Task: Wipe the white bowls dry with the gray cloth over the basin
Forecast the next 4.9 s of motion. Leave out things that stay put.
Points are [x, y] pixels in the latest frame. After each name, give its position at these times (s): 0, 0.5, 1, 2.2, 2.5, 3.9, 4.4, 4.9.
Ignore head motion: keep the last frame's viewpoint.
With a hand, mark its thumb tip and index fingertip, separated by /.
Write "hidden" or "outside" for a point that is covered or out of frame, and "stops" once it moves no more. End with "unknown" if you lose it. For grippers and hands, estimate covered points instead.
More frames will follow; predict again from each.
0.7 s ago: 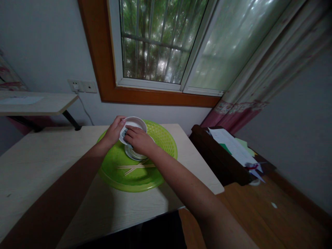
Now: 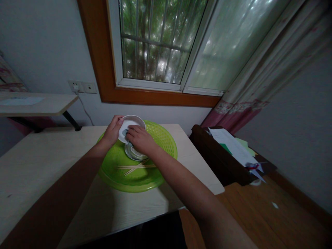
white bowl with printed pattern: [132, 129] [128, 125] [129, 124] [127, 124] [127, 124] hidden [128, 127] [128, 127]
gray cloth: [126, 133] [130, 128] [123, 131] [131, 122] [131, 124] [132, 127] [133, 126] [124, 133]
left hand: [122, 120]/[124, 119] [117, 116]/[119, 117] stops
right hand: [128, 139]/[128, 138] [130, 140]/[131, 137] [122, 148]/[119, 134] [133, 137]/[131, 131] [131, 140]/[129, 133] [132, 137]/[133, 137] [135, 135]/[135, 134] [124, 147]/[122, 139]

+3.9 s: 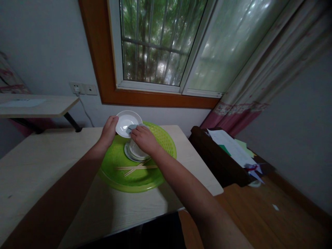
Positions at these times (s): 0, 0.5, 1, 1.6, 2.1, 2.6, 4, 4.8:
gray cloth: [132, 129] [133, 127] [124, 134] [132, 127] [124, 132] [132, 125] [124, 131] [129, 135]
right hand: [132, 138]/[133, 138] [134, 136]/[135, 136] [124, 148]/[122, 140] [132, 140]/[130, 136] [124, 148]/[123, 138] [133, 138]/[130, 132] [127, 146]/[122, 137] [131, 141]/[130, 140]

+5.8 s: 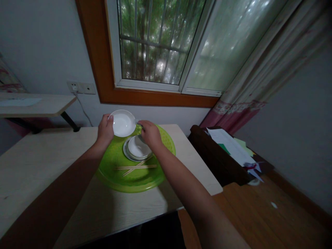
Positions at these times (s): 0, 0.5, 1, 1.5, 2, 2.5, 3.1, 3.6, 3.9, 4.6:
white bowl with printed pattern: [122, 123] [130, 129] [136, 126] [134, 125] [135, 125] [134, 125] [136, 125] [131, 125] [126, 123] [127, 124]
gray cloth: [139, 124] [141, 145] [142, 145] [142, 144] [143, 143] [146, 143] [145, 142] [141, 123] [130, 120] [137, 132]
left hand: [112, 117]/[114, 117] [121, 121]/[123, 119] [130, 129]/[127, 118] [124, 128]/[127, 116] [125, 127]/[127, 116] [123, 130]/[128, 118] [126, 129]/[128, 118] [121, 129]/[126, 119] [118, 127]/[121, 119] [117, 128]/[120, 119]
right hand: [143, 129]/[138, 123] [136, 131]/[136, 125] [142, 126]/[141, 125] [143, 127]/[139, 123] [144, 126]/[140, 123] [145, 127]/[140, 119] [147, 126]/[142, 118] [143, 128]/[137, 116] [134, 131]/[128, 117] [139, 129]/[132, 118]

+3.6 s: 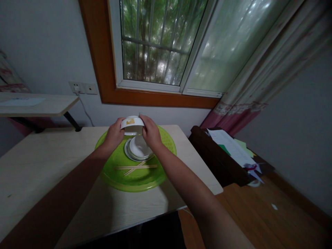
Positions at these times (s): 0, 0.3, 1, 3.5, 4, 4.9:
white bowl with printed pattern: [133, 125] [127, 123] [129, 124] [135, 134] [133, 133] [130, 130]
gray cloth: [142, 123] [132, 121] [139, 132] [145, 116] [138, 119] [133, 122]
left hand: [123, 129]/[127, 120] [119, 127]/[122, 119] [118, 128]/[121, 119] [128, 126]/[132, 129] unknown
right hand: [144, 128]/[138, 117] [135, 131]/[130, 118] [140, 129]/[133, 118] [149, 120]/[152, 118] [143, 124]/[143, 123] [145, 127]/[147, 124]

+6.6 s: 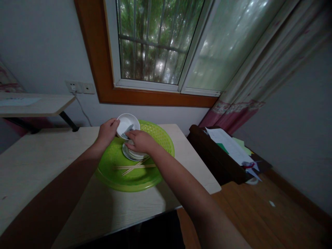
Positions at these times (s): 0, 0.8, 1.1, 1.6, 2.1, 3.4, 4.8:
left hand: [118, 121]/[120, 122] [119, 121]/[121, 123] [120, 122]/[122, 124] [121, 123]/[116, 118] [120, 123]/[115, 118] [118, 121]/[115, 120] [118, 122]/[115, 122]
right hand: [125, 145]/[125, 135] [134, 138]/[129, 132] [134, 136]/[130, 130] [129, 142]/[124, 134] [124, 144]/[125, 136] [121, 146]/[120, 131] [123, 147]/[120, 135]

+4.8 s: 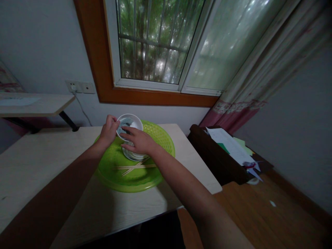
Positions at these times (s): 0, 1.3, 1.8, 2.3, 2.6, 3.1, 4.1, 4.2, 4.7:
gray cloth: [125, 127] [124, 133] [128, 126] [133, 127] [128, 135] [127, 127] [129, 130] [127, 129] [129, 124]
right hand: [123, 147]/[120, 135] [126, 142]/[123, 135] [129, 143]/[123, 128] [126, 144]/[131, 130] [126, 144]/[130, 137] [127, 143]/[122, 130] [126, 142]/[127, 136] [126, 141]/[124, 134] [127, 144]/[124, 126]

